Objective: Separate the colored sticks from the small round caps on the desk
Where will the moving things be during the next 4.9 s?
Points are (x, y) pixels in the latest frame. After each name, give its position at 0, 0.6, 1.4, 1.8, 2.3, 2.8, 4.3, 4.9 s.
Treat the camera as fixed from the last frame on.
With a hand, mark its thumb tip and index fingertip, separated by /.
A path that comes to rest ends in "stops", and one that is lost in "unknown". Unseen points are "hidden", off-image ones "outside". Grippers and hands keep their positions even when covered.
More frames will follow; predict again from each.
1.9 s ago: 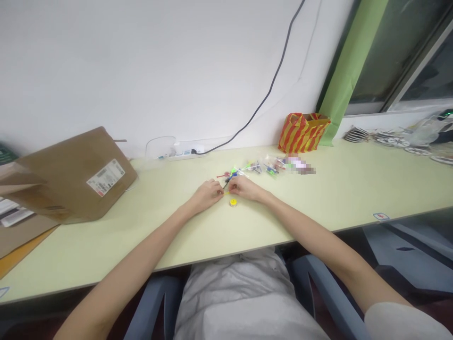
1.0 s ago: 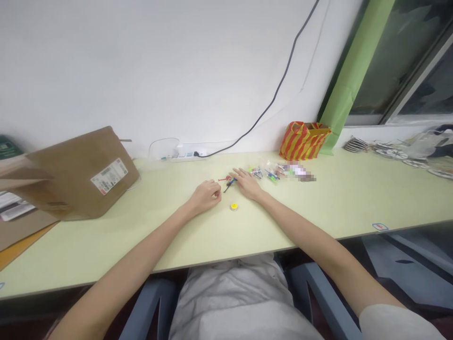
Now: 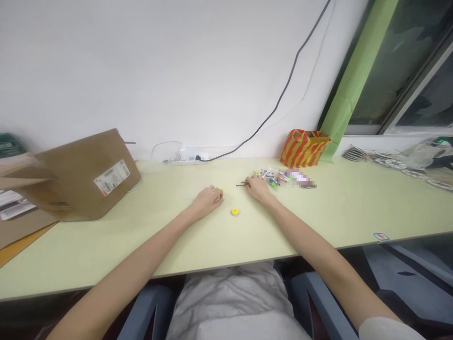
black round cap: hidden (244, 179) (226, 185) (224, 186) (226, 190) (226, 251) hidden hidden
black stick: (241, 185) (240, 180) (223, 184) (225, 186) (229, 190) (237, 186) (224, 187) (225, 187)
left hand: (222, 198)/(221, 201) (222, 200)/(226, 198) (225, 191)/(227, 179) (225, 189)/(224, 192) (226, 192)/(227, 195) (209, 187)/(211, 191) (214, 194)/(219, 198) (214, 196)/(219, 200)
right hand: (248, 185)/(246, 183) (244, 183)/(243, 179) (226, 188)/(227, 176) (225, 189)/(223, 182) (226, 190)/(229, 189) (234, 186)/(236, 185) (212, 304)/(209, 302) (214, 292)/(203, 297)

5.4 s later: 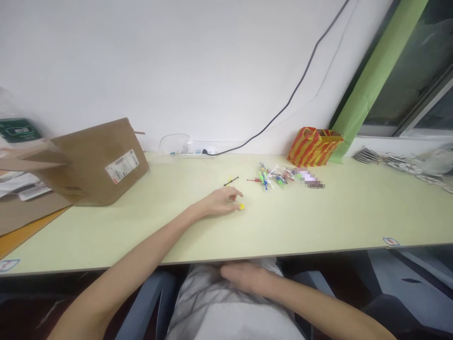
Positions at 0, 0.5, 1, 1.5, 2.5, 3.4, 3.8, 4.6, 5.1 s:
yellow round cap: (241, 207) (231, 202) (231, 203) (235, 205) (235, 210) (233, 209) stops
black round cap: hidden hidden (249, 201) (242, 206) stops
red round cap: (257, 179) (257, 179) (257, 179) (257, 179) (257, 179) hidden hidden (233, 185) (239, 189)
red stick: (253, 179) (253, 179) (253, 179) (253, 179) (253, 179) (253, 181) (248, 178) (234, 184) (240, 189)
left hand: (239, 206)/(243, 200) (236, 209)/(230, 206) (236, 211)/(230, 206) (240, 213)/(236, 207) (240, 210)/(236, 211) (240, 206)/(236, 209) (239, 198)/(239, 196) (237, 190)/(232, 190) (238, 194)/(239, 198)
right hand: (233, 281)/(229, 287) (248, 228)/(249, 228) (244, 214)/(247, 208) (242, 206)/(241, 204) (243, 211)/(245, 208) (257, 181)/(254, 182) (245, 177)/(243, 177) (236, 187)/(232, 187) (239, 189)/(243, 191)

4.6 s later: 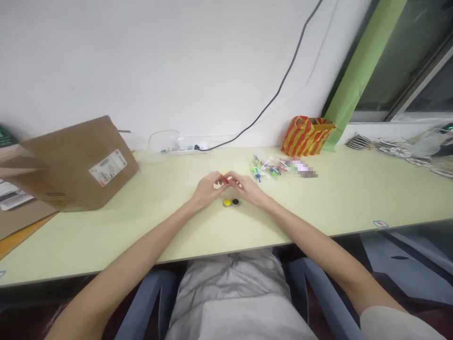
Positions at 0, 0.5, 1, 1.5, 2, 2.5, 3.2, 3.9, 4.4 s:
red round cap: (225, 180) (231, 184) (221, 185) (223, 183) (239, 185) (245, 200) stops
blue stick: (257, 176) (257, 176) (257, 176) (257, 176) hidden hidden hidden (238, 180) (229, 178)
left hand: (230, 185)/(225, 186) (231, 189)/(232, 193) (227, 187)/(223, 188) (229, 189)/(222, 189) (236, 197)/(234, 189) (237, 208)/(238, 203) (238, 206)/(238, 201) (239, 192)/(236, 189) (232, 183)/(232, 187)
right hand: (228, 183)/(224, 183) (231, 184)/(235, 186) unknown

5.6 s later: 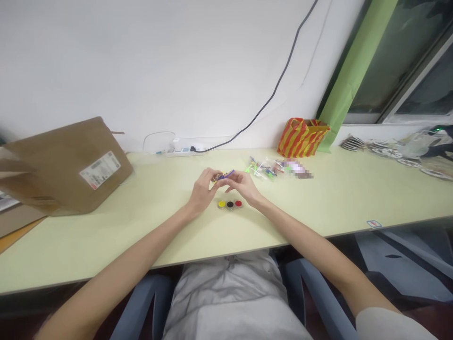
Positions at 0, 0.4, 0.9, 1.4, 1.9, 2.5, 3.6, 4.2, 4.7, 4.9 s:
blue round cap: (219, 178) hidden hidden hidden (214, 183) (222, 184) (247, 203) stops
green round cap: hidden hidden hidden hidden hidden hidden (248, 171) (233, 181) (228, 182) (226, 183)
blue stick: (226, 176) (225, 183) (232, 183) (233, 179) (224, 180) hidden (223, 179) stops
green stick: hidden hidden hidden hidden hidden hidden (247, 171) (233, 179) (229, 182) (228, 183)
left hand: (224, 180)/(222, 176) (225, 183)/(225, 185) (221, 185)/(221, 190) (217, 181)/(215, 185) (221, 185)/(216, 187) (229, 190)/(220, 189) (232, 198)/(235, 199) (228, 189)/(227, 177) (229, 189)/(227, 183) (229, 188)/(228, 190)
right hand: (223, 179)/(223, 180) (222, 181)/(226, 182) (227, 183)/(231, 182) (235, 181)/(237, 176) (234, 178)/(234, 171) (223, 184)/(222, 184) (255, 177)/(244, 171) (230, 177)/(231, 180) (225, 180)/(231, 182) (223, 182)/(228, 185)

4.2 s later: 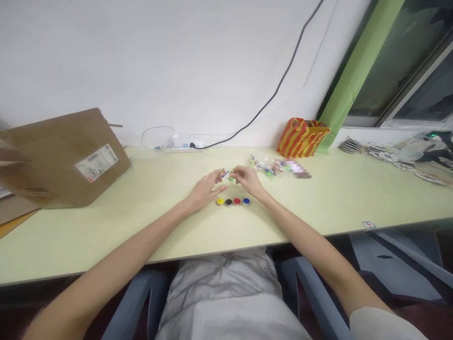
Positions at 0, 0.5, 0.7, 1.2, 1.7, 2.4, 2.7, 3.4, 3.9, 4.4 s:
green round cap: (232, 178) (227, 180) (225, 181) (221, 183) (218, 177) (221, 184) (234, 182) (254, 199) stops
left hand: (227, 186)/(226, 175) (228, 186)/(227, 181) (228, 186)/(227, 187) (225, 186)/(224, 187) (220, 181)/(218, 182) (230, 192)/(218, 189) (229, 188)/(226, 181) (227, 187)/(226, 193) (225, 186)/(223, 196) (224, 186)/(222, 196)
right hand: (229, 174)/(231, 178) (224, 177)/(230, 179) (222, 179)/(227, 182) (236, 169)/(238, 174) (231, 175)/(231, 173) (223, 184)/(223, 183) (233, 182)/(234, 183) (251, 199)/(255, 199) (249, 200)/(254, 200) (294, 162)/(291, 160)

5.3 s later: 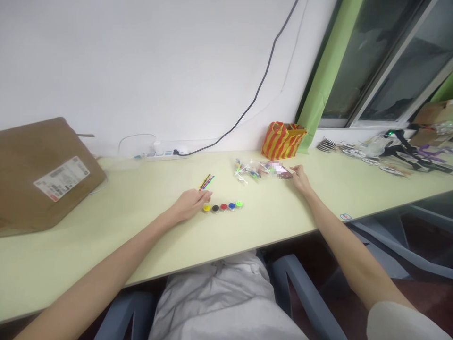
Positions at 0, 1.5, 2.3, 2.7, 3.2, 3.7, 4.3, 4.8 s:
white round cap: hidden hidden (202, 185) (208, 185) (205, 188) (204, 191) (207, 190) (249, 201)
white stick: hidden (264, 172) (205, 180) (208, 182) (220, 183) (208, 184) stops
left hand: (210, 193)/(209, 204) (210, 195)/(208, 205) (208, 190)/(207, 183) (209, 191)/(209, 194) (212, 198)/(201, 201) (209, 192)/(201, 198) (210, 192)/(203, 194) (210, 194)/(213, 194)
right hand: (292, 174)/(292, 170) (267, 175)/(263, 173) (200, 186)/(208, 186) (205, 184)/(210, 189) (217, 181)/(218, 180) (206, 187)/(208, 191) (207, 189)/(207, 190) (252, 204)/(254, 203)

